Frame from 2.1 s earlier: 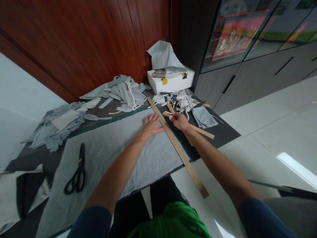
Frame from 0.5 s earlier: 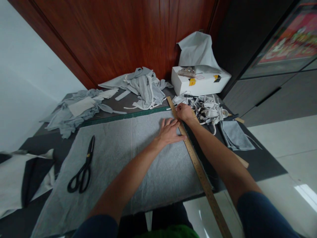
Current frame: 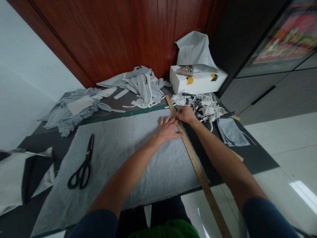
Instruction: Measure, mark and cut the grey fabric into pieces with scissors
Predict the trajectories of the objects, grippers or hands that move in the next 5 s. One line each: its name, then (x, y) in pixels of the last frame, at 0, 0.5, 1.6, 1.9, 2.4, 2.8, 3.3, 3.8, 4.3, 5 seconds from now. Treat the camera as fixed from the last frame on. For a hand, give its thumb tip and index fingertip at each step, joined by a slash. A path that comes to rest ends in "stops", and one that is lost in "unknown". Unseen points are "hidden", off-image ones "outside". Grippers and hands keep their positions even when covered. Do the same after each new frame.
pink tailor's chalk: (177, 113) (177, 113) (184, 126) (183, 123) (188, 134) (187, 133) (191, 139) (196, 147) (201, 157) (208, 171)
left hand: (184, 134)/(180, 122) (184, 134)/(180, 122) (184, 133)/(180, 128) (183, 133)/(181, 132) (189, 143)/(182, 132) (188, 142)/(183, 138) (194, 151)/(186, 138) (198, 157)/(188, 149) (201, 160)/(192, 147) (200, 169)/(192, 151)
right hand: (178, 113)/(177, 113) (178, 113)/(177, 113) (185, 127)/(184, 127) (184, 124)/(183, 124) (189, 135)/(188, 136) (188, 132)/(187, 133) (193, 140)/(191, 139) (198, 149)/(196, 149) (201, 160)/(200, 159) (209, 173)/(207, 173)

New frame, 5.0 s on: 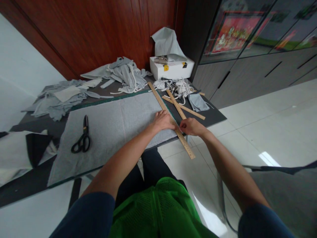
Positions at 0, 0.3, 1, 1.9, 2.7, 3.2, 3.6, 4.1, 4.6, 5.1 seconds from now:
long wooden ruler: (170, 117) (170, 117) (170, 119) (170, 114) (180, 115) stops
pink tailor's chalk: (180, 128) (182, 130) (173, 108) hidden hidden hidden hidden hidden hidden hidden
black scissors: (84, 136) (84, 136) (84, 136) (84, 136) (84, 136) (85, 140) (87, 134) (108, 125) (109, 118) (135, 99)
grey fabric sheet: (115, 126) (115, 126) (115, 126) (115, 126) (115, 126) (115, 126) (115, 126) (115, 126) (115, 126) (123, 130)
left hand: (175, 128)/(170, 119) (176, 128)/(170, 118) (161, 120)/(162, 113) (143, 121)/(145, 118) (108, 122)/(111, 121) (90, 131)/(87, 127) (93, 124)/(92, 123) (107, 114)/(108, 113) (112, 110)/(111, 107) (123, 118)/(118, 110)
right hand: (181, 128)/(180, 129) (183, 131)/(182, 132) (173, 108)/(174, 108) (165, 108)/(166, 106) (135, 112)/(136, 111) (119, 124)/(118, 123) (115, 128)/(111, 128) (104, 135)/(109, 131) (107, 130)/(116, 126) (141, 110)/(143, 107)

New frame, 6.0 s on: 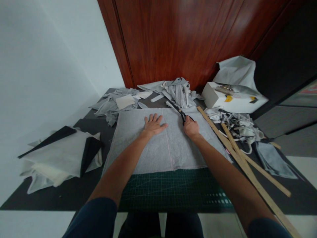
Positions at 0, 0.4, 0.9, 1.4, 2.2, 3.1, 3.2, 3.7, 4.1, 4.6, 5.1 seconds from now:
black scissors: (181, 114) (181, 116) (183, 136) (175, 177) (185, 231) (180, 213) (181, 212) (182, 214) (180, 208) (178, 195) (179, 192)
left hand: (167, 124)/(161, 116) (165, 127)/(162, 121) (172, 152)/(167, 142) (165, 165)/(167, 163) (169, 172)/(167, 172) stops
right hand: (185, 121)/(185, 120) (185, 126)/(186, 121) (184, 147)/(185, 146) (169, 170)/(171, 179) (183, 226)/outside (178, 208)/(178, 224) (178, 210)/(179, 227) (178, 214)/(180, 231) (178, 207)/(178, 223) (176, 194)/(176, 204) (176, 192)/(177, 203)

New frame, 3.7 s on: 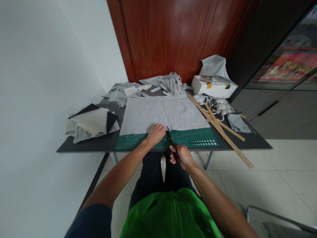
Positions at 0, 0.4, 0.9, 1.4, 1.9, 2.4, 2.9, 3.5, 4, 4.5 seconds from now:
black scissors: (172, 142) (171, 140) (170, 136) (170, 134) (169, 133) (168, 130) (168, 129) (168, 127) (167, 126) (166, 123)
right hand: (170, 147)/(171, 152) (170, 144)/(170, 150) (169, 138)/(169, 144) (169, 138)/(170, 142) (168, 136)/(169, 140) (167, 132)/(168, 137) (167, 132)/(168, 136) (166, 130)/(167, 134) (165, 129)/(166, 132) (165, 126)/(164, 129)

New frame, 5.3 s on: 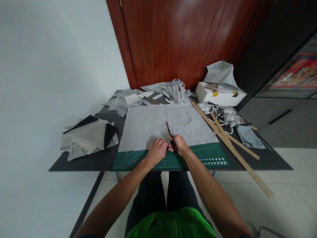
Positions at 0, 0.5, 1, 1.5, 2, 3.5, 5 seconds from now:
black scissors: (170, 135) (170, 132) (169, 130) (168, 127) (168, 126) (167, 123) (166, 119)
right hand: (169, 138)/(168, 140) (168, 135)/(167, 138) (167, 131)/(167, 135) (167, 129)/(166, 132) (166, 127)/(166, 130) (165, 124)/(165, 126) (164, 119)/(164, 121)

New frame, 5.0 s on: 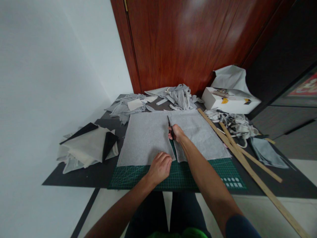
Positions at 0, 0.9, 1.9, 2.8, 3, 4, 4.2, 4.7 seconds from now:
black scissors: (171, 128) (170, 124) (169, 122) (175, 128) (182, 132) (188, 135) (189, 135) (192, 131)
grey fabric sheet: (170, 135) (170, 135) (170, 135) (145, 140) (146, 142) (152, 140) (155, 139) (159, 136)
left hand: (171, 160)/(173, 163) (171, 160)/(173, 163) (171, 160)/(172, 163) (169, 169)/(171, 171) (164, 157)/(165, 159) (165, 150)/(159, 138) (165, 151)/(160, 139) (161, 150)/(164, 139)
right hand: (169, 128)/(168, 130) (169, 124)/(168, 127) (167, 120)/(167, 123) (174, 129)/(175, 131) (181, 134)/(181, 136) (186, 139)/(187, 141) (185, 139)/(186, 140) (189, 137)/(190, 139)

